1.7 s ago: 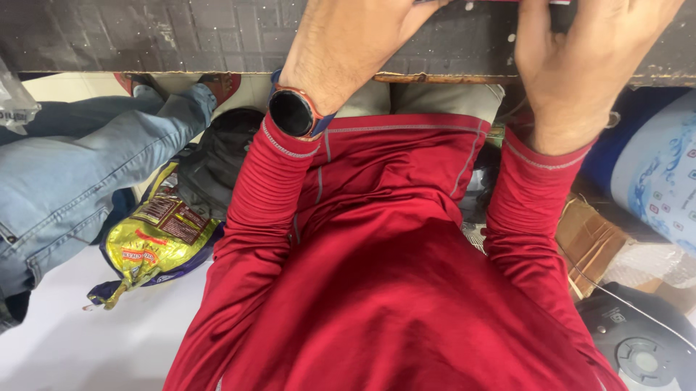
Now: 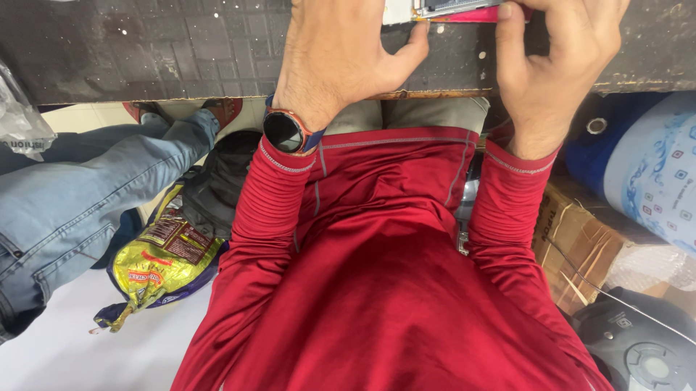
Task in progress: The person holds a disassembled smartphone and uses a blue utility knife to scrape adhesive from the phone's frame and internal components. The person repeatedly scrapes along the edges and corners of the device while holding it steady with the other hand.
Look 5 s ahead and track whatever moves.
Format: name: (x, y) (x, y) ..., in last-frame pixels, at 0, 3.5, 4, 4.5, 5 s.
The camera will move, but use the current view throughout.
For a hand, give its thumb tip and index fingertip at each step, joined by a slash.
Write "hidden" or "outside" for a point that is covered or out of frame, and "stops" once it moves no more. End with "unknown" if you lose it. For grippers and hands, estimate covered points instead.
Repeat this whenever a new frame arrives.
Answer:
blue utility knife: hidden (458, 146) (457, 143) (479, 143) (462, 146)
disassembled smartphone: (451, 5) hidden (465, 20) stops
red card with yellow stripes: (470, 15) (496, 19) stops
right hand: (516, 21)/(523, 12) (436, 95)/(460, 119) (440, 93)/(461, 123) (454, 94)/(480, 118) (442, 97)/(463, 127)

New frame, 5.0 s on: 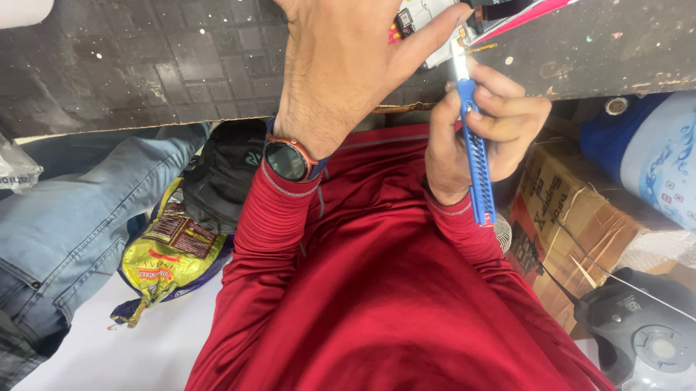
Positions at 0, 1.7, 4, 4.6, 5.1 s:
blue utility knife: (474, 141) (475, 141) (451, 130) (443, 113) (452, 114)
disassembled smartphone: (478, 9) (473, 15) outside outside outside
left hand: (452, 20)/outside (456, 22)/(419, 5) (441, 9)/outside (435, 5)/outside (437, 2)/outside
right hand: (453, 87)/(476, 121) (452, 86)/(477, 120) (439, 71)/(457, 108) (430, 60)/(447, 90) (433, 62)/(457, 88)

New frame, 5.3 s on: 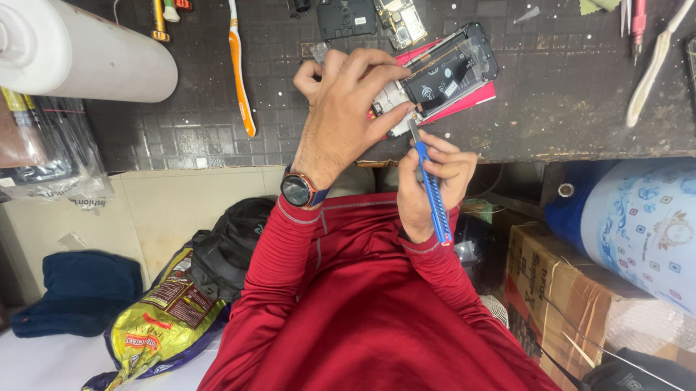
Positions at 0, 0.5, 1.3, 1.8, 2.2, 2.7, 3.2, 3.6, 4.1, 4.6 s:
blue utility knife: (431, 186) (437, 189) (500, 168) (499, 170) (499, 172) stops
small gold flex cable: hidden (420, 118) (419, 109) (415, 102) (413, 99) (413, 98) (412, 98) (413, 98) (413, 98) (399, 99)
left hand: (409, 109)/(403, 76) (409, 120)/(411, 108) (402, 122)/(406, 112) (403, 111)/(404, 102) (403, 103)/(402, 99) (399, 100)/(398, 96) (394, 104)/(397, 95) (394, 106)/(400, 99) (396, 104)/(401, 99) (386, 100)/(387, 93)
right hand: (411, 147)/(430, 165) (417, 152)/(436, 170) (480, 132)/(496, 144) (477, 131)/(494, 144) (475, 133)/(495, 145) (476, 132)/(495, 143) (478, 133)/(494, 145) (480, 134)/(495, 145) stops

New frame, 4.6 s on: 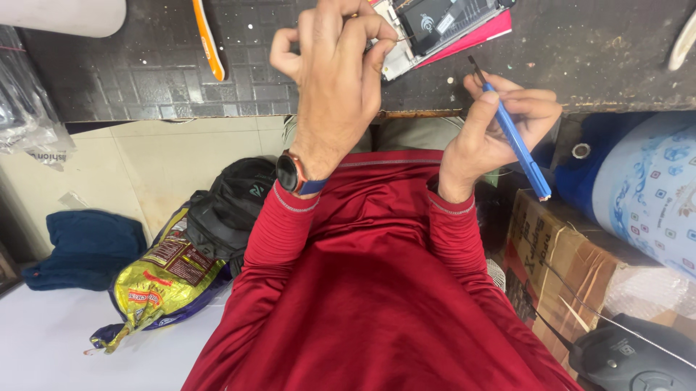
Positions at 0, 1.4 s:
small gold flex cable: (400, 40) (164, 43)
left hand: (384, 42)/(386, 33) (158, 83)/(134, 43)

